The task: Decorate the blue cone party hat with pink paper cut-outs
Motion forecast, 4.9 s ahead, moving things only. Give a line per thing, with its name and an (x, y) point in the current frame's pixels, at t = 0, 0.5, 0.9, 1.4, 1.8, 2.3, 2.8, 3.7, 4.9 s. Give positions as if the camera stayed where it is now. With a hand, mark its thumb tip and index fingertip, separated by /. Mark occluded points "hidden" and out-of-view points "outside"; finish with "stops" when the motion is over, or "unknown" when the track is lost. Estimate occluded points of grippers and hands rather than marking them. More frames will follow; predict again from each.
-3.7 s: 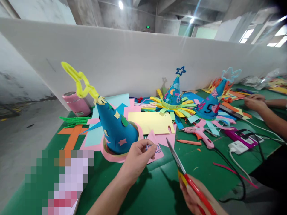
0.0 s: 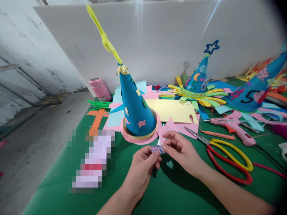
left hand: (161, 151)/(160, 155) (158, 149)/(155, 154) (161, 151)/(160, 155) (157, 149)/(157, 153) (158, 150)/(160, 149) (157, 150)/(159, 159) (159, 150)/(159, 157) (157, 148)/(156, 153) (153, 148)/(153, 157)
right hand: (165, 147)/(163, 139) (168, 140)/(166, 136) (161, 151)/(160, 152) (164, 153)/(161, 152) (166, 155)/(159, 153) (164, 159)/(157, 151) (164, 153)/(159, 149) (163, 145)/(162, 147) (162, 144)/(164, 147)

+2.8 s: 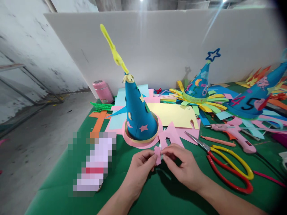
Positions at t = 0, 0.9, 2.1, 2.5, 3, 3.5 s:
small pink paper cut-out with writing: (158, 155) (159, 150) (159, 151) (158, 150) (160, 150) (163, 151)
left hand: (160, 155)/(160, 162) (159, 153)/(158, 158) (155, 153)/(155, 162) (154, 152)/(156, 156) (153, 157)/(158, 156) (153, 156)/(157, 149)
right hand: (165, 158)/(160, 154) (165, 150)/(164, 153) (164, 150)/(165, 153) (164, 148)/(165, 151) (167, 148)/(165, 154) (166, 147)/(168, 154)

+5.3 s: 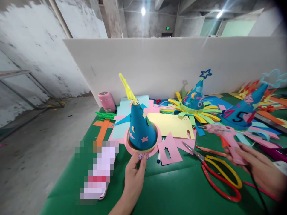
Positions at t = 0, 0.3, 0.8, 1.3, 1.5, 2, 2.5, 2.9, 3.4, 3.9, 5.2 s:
pink hot glue gun: hidden (194, 135) (188, 136) (182, 140) (180, 140) (170, 140) (162, 143) (163, 143) (163, 141) (166, 141) hidden
left hand: (147, 157)/(148, 162) (151, 161)/(155, 160) (150, 155)/(154, 154) (145, 155)/(148, 156) (145, 155)/(147, 157) (145, 155)/(147, 158) (146, 158)/(149, 159) stops

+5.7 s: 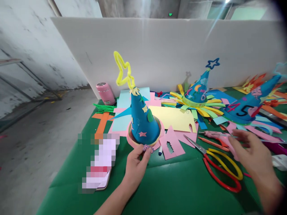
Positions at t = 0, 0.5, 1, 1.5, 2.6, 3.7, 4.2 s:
small pink paper cut-out with writing: (148, 148) (144, 147) (142, 142) (137, 125) (138, 125) stops
left hand: (150, 150)/(151, 156) (147, 148)/(150, 154) (142, 144)/(142, 146) (134, 128)/(134, 133) (134, 129)/(135, 134) (134, 124)/(135, 124) (134, 122)/(136, 123)
right hand: (224, 139)/(228, 135) (150, 151)/(149, 155) (150, 143)/(150, 146) (146, 128)/(145, 129) (145, 124)/(147, 129) (144, 132)/(143, 134) (145, 131)/(144, 133)

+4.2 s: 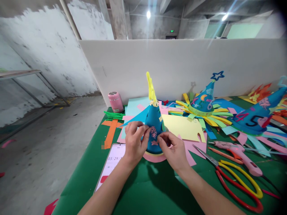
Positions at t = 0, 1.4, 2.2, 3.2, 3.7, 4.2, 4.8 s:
small pink paper cut-out with writing: (153, 132) (156, 131) (155, 129) (153, 128) (158, 129) (155, 128) (139, 120)
blue cone party hat with yellow star: (154, 127) (155, 127) (155, 126) (156, 127) (160, 127) (159, 127) (150, 125)
left hand: (148, 130)/(150, 130) (152, 128)/(148, 115) (153, 125)/(150, 111) (154, 129)/(151, 118) (160, 127)/(158, 118) unknown
right hand: (159, 139)/(157, 141) (162, 133)/(167, 133) (160, 132)/(163, 118) (191, 141)/(192, 131) (188, 142)/(188, 133) (187, 143)/(188, 133) (181, 148)/(178, 140)

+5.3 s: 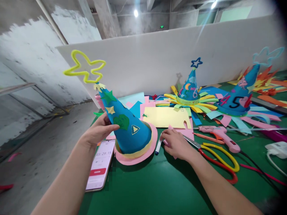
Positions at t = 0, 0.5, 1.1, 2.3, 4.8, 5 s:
blue cone party hat with yellow star: (126, 126) (117, 130) (133, 143) (137, 130) (140, 130) (140, 130)
white marker with dark cap: (159, 146) (160, 148) (180, 112) (166, 117) (169, 121) (169, 121)
left hand: (120, 125)/(120, 113) (109, 130)/(112, 117) (121, 145)/(127, 125) (120, 131)/(122, 123) (142, 149)/(126, 129) (142, 149)/(125, 129)
right hand: (166, 145)/(160, 142) (163, 143)/(157, 145) (180, 116)/(180, 113) (169, 117)/(167, 112) (218, 162)/(216, 161) (183, 158)/(179, 153)

